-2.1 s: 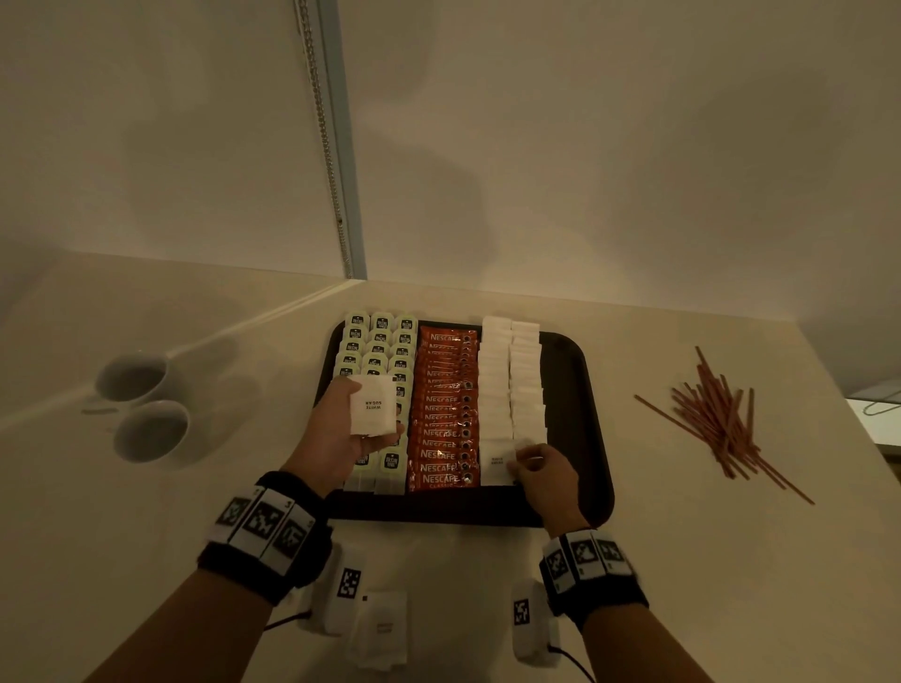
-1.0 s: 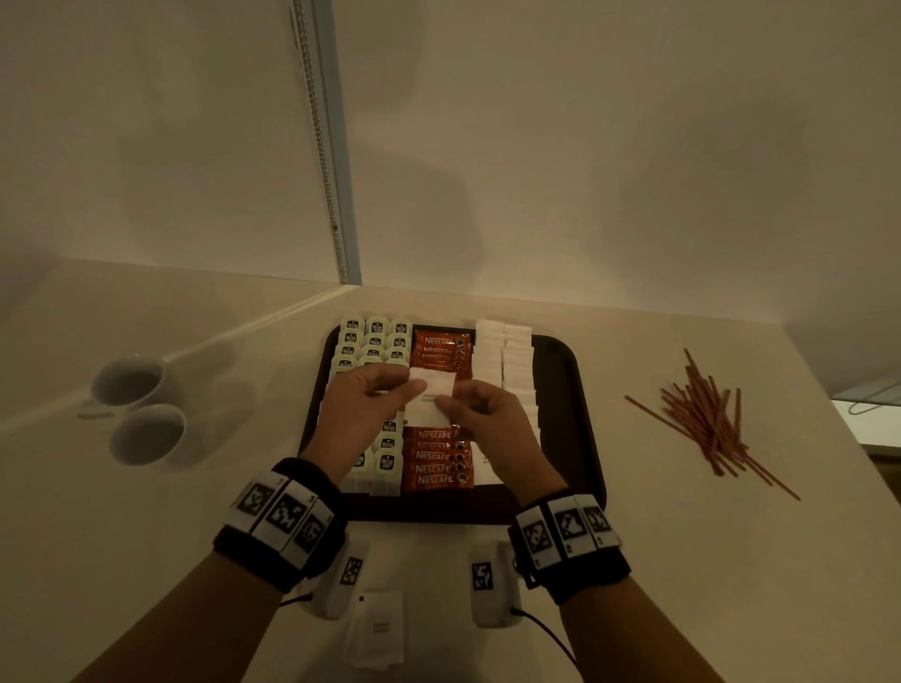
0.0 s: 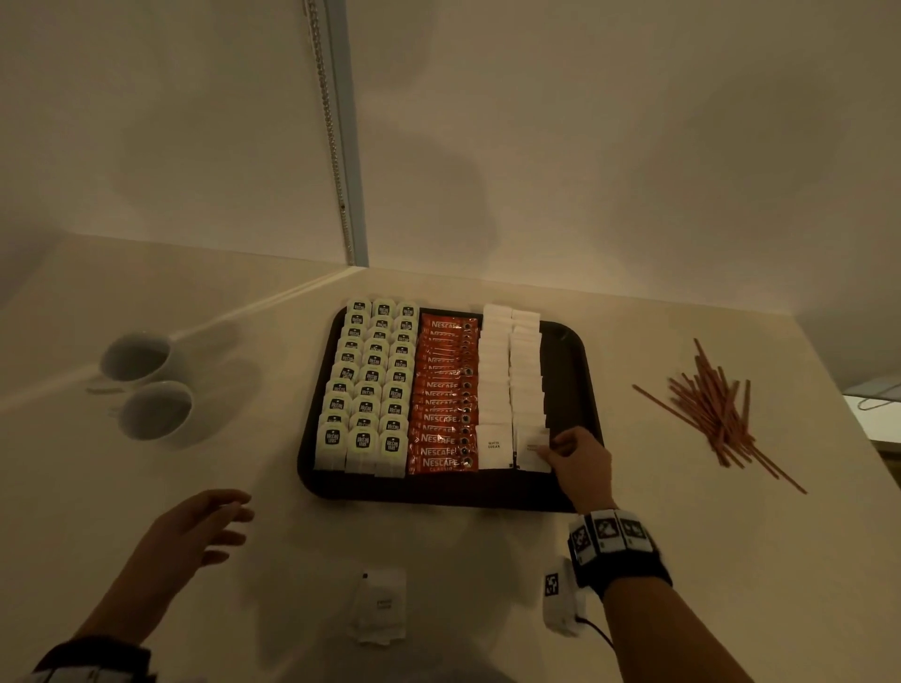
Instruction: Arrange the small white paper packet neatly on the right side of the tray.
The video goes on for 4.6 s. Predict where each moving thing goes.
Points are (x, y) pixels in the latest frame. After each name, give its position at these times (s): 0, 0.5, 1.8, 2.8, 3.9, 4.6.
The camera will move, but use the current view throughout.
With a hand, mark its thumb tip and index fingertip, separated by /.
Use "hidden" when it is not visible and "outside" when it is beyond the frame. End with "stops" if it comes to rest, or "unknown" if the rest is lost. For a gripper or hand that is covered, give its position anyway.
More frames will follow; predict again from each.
white paper sugar packet: (383, 603) (366, 609) (450, 408) (501, 415) (495, 457) (495, 457)
white paper sugar packet: (376, 613) (361, 619) (430, 418) (391, 382) (417, 401) (519, 405)
left hand: (231, 509)/(250, 506) (171, 604)/(192, 599) (433, 409)/(437, 384) (391, 374)/(390, 357) (407, 403)/(408, 390) (392, 398)/(399, 406)
right hand: (540, 447)/(554, 443) (368, 646)/(361, 550) (470, 382)/(462, 369) (513, 421)/(515, 416) (462, 394)/(468, 382) (526, 413)/(522, 410)

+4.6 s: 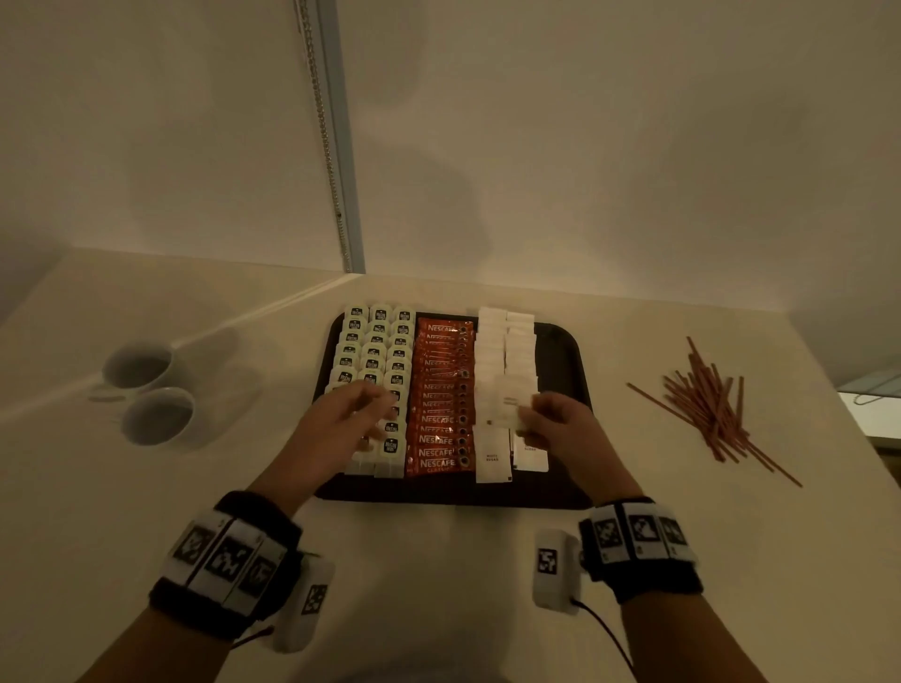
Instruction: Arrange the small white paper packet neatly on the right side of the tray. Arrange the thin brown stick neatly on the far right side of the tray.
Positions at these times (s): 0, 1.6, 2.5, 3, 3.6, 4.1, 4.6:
white paper sugar packet: (512, 403) (529, 458) stops

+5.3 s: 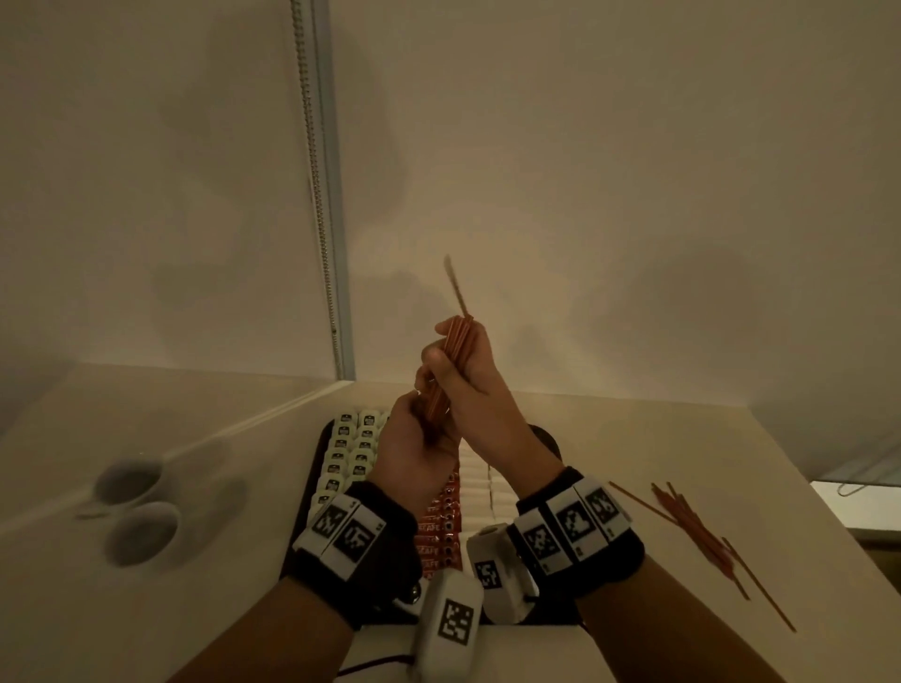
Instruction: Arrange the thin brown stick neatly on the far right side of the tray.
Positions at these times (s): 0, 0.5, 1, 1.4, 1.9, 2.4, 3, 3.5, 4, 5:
bundle of thin brown sticks: (446, 370) (453, 366) (381, 343) (297, 430) (304, 433) (367, 430) (401, 433) (422, 435) (438, 434) (540, 460)
left hand: (444, 398)/(446, 395) (421, 372)/(454, 362) (390, 363)/(406, 358) (307, 437)/(316, 452) (323, 440)/(320, 453) (378, 434)/(386, 449) (419, 433)/(427, 435) (438, 421)/(446, 428) (454, 422)/(459, 425) (267, 572)/(282, 576)
right hand: (432, 352)/(433, 332) (433, 349)/(422, 351) (377, 332)/(374, 330) (402, 470)/(416, 481) (399, 452)/(406, 467) (356, 423)/(373, 365) (393, 511)/(376, 392) (422, 517)/(392, 389) (438, 508)/(413, 366) (534, 462)/(538, 464)

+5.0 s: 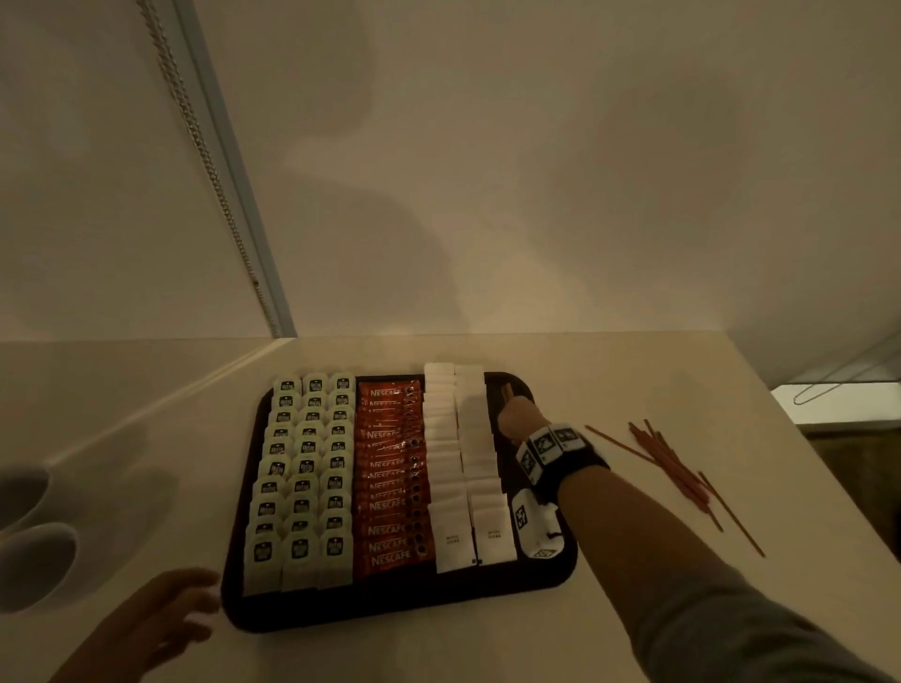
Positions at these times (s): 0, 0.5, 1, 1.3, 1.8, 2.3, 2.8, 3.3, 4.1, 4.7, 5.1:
bundle of thin brown sticks: (512, 411) hidden hidden hidden (513, 430) stops
bundle of thin brown sticks: (673, 466) (673, 466) (673, 466) (673, 466) hidden hidden hidden hidden (568, 339) (526, 386) (514, 380)
single thin brown stick: (732, 514) (732, 514) (732, 514) (732, 514) (732, 514) (732, 514) (732, 514) (732, 514) (732, 514) (732, 514) (697, 505)

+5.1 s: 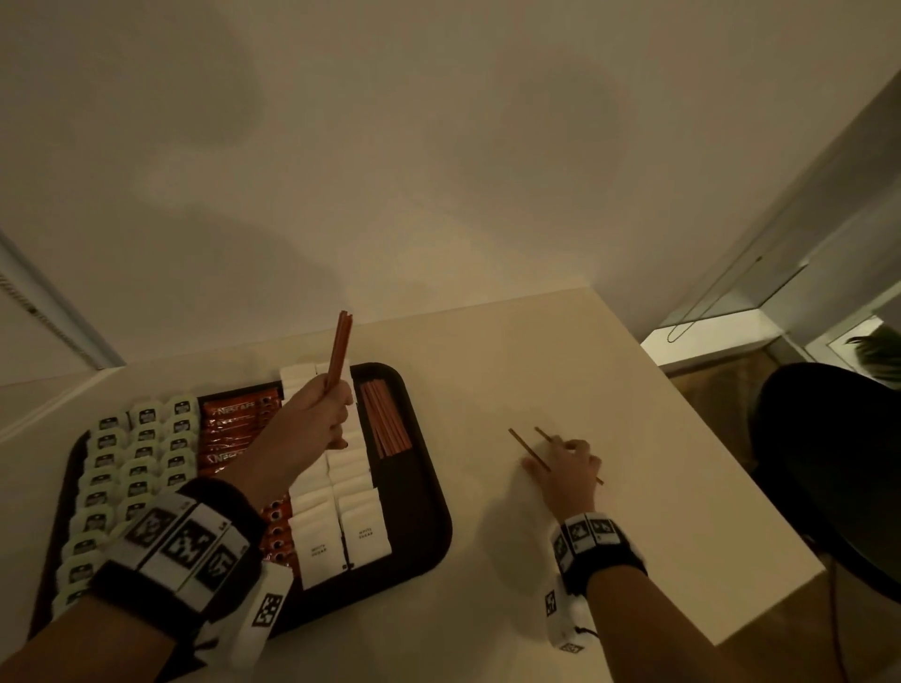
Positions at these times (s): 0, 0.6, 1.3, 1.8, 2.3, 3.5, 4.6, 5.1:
bundle of thin brown sticks: (335, 372) (329, 380) (280, 391) (219, 419) (204, 431) (227, 385) (399, 407) (399, 410)
single thin brown stick: (569, 455) (522, 449) (266, 394) hidden hidden hidden hidden hidden
single thin brown stick: (532, 452) (511, 449) (253, 404) hidden hidden hidden hidden hidden
left hand: (346, 381)/(357, 399) (334, 390)/(357, 396) (262, 413)/(292, 412) (203, 442)/(216, 434) (158, 422)/(171, 441) (200, 405)/(232, 394) unknown
right hand: (526, 460)/(551, 445) (526, 455)/(529, 451) (255, 404)/(266, 391) (151, 574)/(115, 348) (141, 561)/(115, 380) (151, 381)/(150, 402) (391, 403)/(395, 411) unknown

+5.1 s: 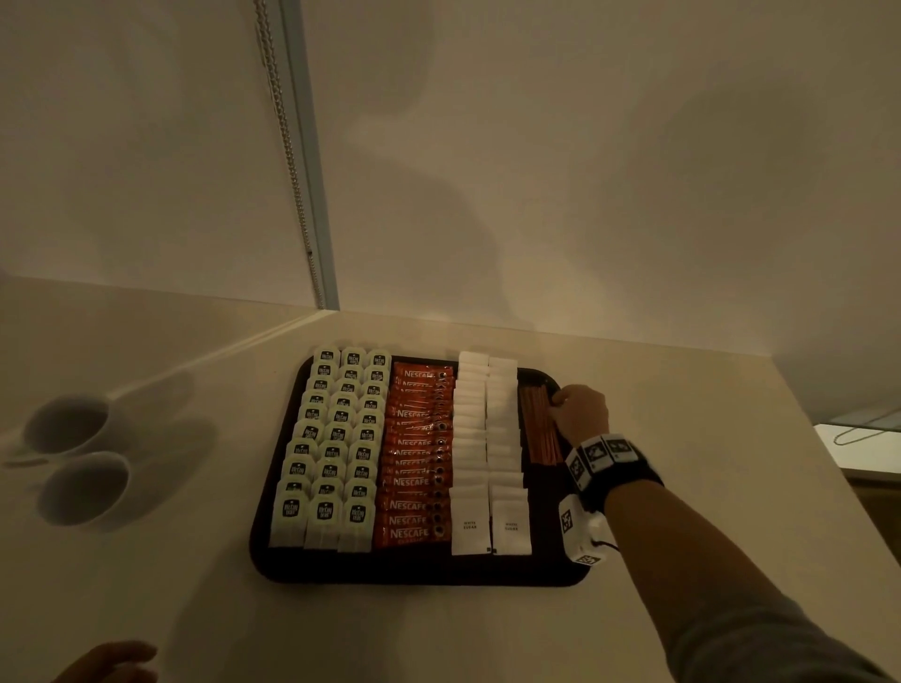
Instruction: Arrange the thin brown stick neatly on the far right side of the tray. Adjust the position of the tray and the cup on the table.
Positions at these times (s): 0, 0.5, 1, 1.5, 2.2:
dark serving tray: (424, 472) (424, 472) (424, 472) (424, 472) (427, 495)

